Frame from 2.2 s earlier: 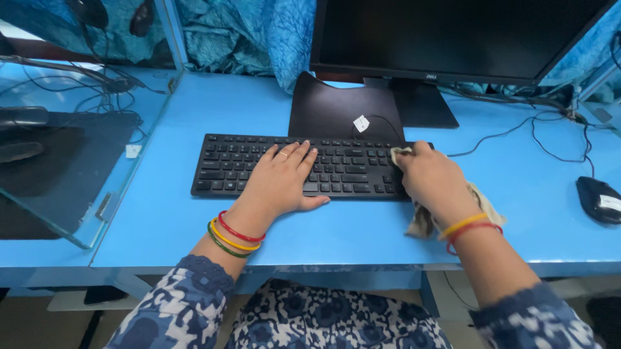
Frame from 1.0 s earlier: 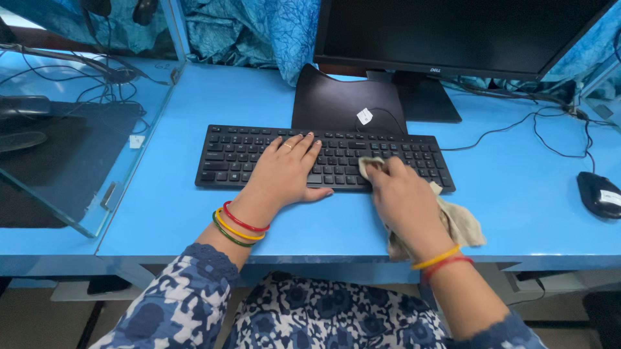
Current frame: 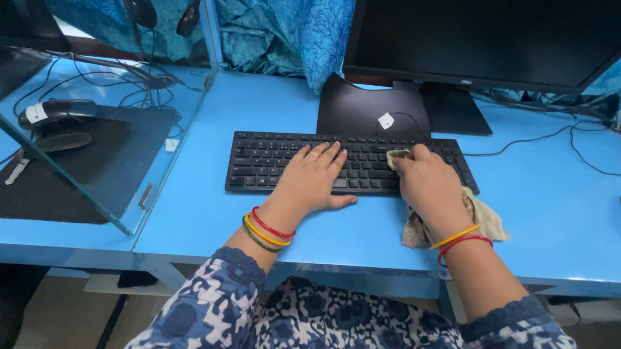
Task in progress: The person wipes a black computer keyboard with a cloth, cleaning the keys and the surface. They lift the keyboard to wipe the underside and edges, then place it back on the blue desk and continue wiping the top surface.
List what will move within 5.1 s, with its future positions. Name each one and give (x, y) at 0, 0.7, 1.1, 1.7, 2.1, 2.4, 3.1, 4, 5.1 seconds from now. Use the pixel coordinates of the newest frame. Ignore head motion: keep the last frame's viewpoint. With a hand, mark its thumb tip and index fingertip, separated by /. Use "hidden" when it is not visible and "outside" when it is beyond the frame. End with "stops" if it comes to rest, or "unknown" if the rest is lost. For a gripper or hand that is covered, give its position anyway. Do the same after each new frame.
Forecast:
black computer keyboard: (349, 164) (348, 165) (347, 165) (346, 165) (348, 169) (352, 169) (368, 167) (376, 167) (378, 168)
beige cleaning cloth: (444, 204) (459, 219) (464, 220) (479, 226) (435, 200) (402, 183) (345, 181) (421, 169) (413, 173)
left hand: (352, 201)/(341, 151) (351, 198)/(340, 149) (351, 198)/(339, 149) (350, 198)/(338, 149) (307, 145)/(287, 127) (263, 138)/(243, 128) (267, 139)/(255, 127) (265, 134)/(255, 126) (265, 133)/(257, 125)
right hand: (403, 170)/(393, 162) (414, 200)/(400, 178) (417, 195)/(406, 176) (443, 194)/(437, 172) (398, 164)/(395, 140) (377, 164)/(372, 153) (322, 181)/(304, 159) (393, 150)/(394, 134) (390, 153)/(387, 142)

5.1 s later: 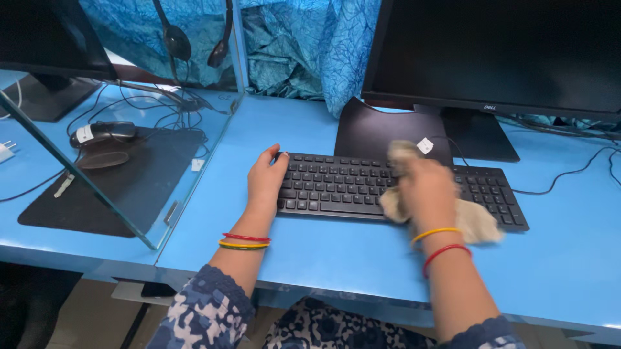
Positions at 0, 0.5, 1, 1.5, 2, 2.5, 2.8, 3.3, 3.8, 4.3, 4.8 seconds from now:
beige cleaning cloth: (432, 197) (439, 198) (447, 195) (440, 192) (406, 197) (402, 176) (385, 183) (347, 175) (402, 184) (347, 215) (443, 232)
left hand: (285, 153)/(278, 145) (284, 153)/(277, 146) (283, 152)/(275, 146) (283, 151)/(276, 146) (287, 151)/(272, 141) (270, 139)/(279, 141) (272, 140)/(281, 147) (257, 138)/(274, 131) (268, 137)/(279, 133) (282, 139)/(281, 145) (305, 153)/(285, 153)
right hand: (408, 177)/(405, 165) (417, 175)/(414, 160) (427, 173)/(425, 160) (424, 175)/(420, 161) (384, 197)/(376, 177) (378, 159)/(372, 139) (382, 159)/(376, 144) (306, 161)/(294, 141) (385, 160)/(379, 142) (327, 246)/(298, 223) (404, 245)/(392, 209)

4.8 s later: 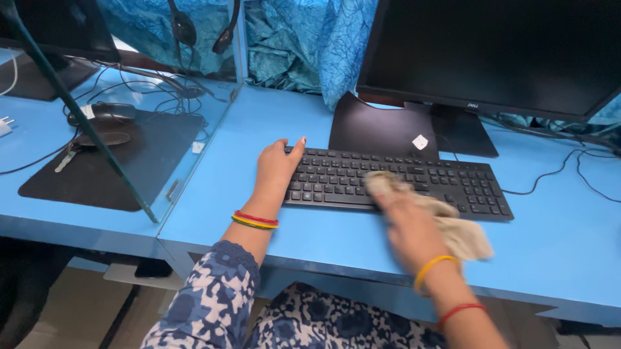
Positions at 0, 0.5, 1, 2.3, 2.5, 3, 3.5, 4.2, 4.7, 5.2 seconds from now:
black computer keyboard: (391, 184) (391, 184) (395, 183) (376, 190) (379, 188) (376, 184) (374, 187) (369, 184) stops
beige cleaning cloth: (432, 215) (493, 230) (533, 234) (536, 252) (483, 229) (443, 200) (373, 181) (465, 210) (468, 212) (461, 217)
left hand: (305, 141)/(285, 141) (345, 195)/(332, 161) (385, 228)/(373, 184) (370, 229)/(360, 183) (331, 214)/(316, 164) (312, 210)/(291, 161) (312, 211)/(290, 158) (353, 222)/(350, 174) (357, 216)/(347, 170) (357, 216)/(347, 172)
right hand: (395, 227)/(385, 194) (455, 219)/(450, 189) (491, 221)/(493, 190) (503, 233)/(497, 207) (442, 233)/(433, 202) (426, 193)/(420, 173) (344, 183)/(324, 168) (440, 213)/(421, 189) (448, 208)/(430, 187) (431, 215)/(414, 193)

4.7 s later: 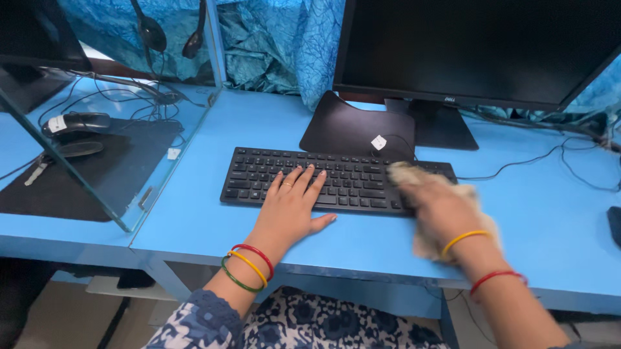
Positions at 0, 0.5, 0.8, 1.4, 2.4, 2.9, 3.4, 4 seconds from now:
black computer keyboard: (343, 182) (341, 181) (341, 181) (342, 181) (289, 188) (288, 184) (288, 187) (279, 185)
beige cleaning cloth: (444, 208) (437, 214) (438, 208) (394, 186) (420, 210) (427, 173) (429, 160) (558, 176)
black mouse pad: (360, 130) (360, 130) (360, 130) (360, 130) (360, 130) (361, 132) (366, 128) (592, 180)
right hand: (425, 205)/(407, 185) (408, 213)/(390, 192) (409, 215)/(393, 179) (372, 198)/(344, 173) (417, 184)/(404, 165) (421, 139)/(430, 148) (424, 119)/(429, 120) (585, 100)/(586, 97)

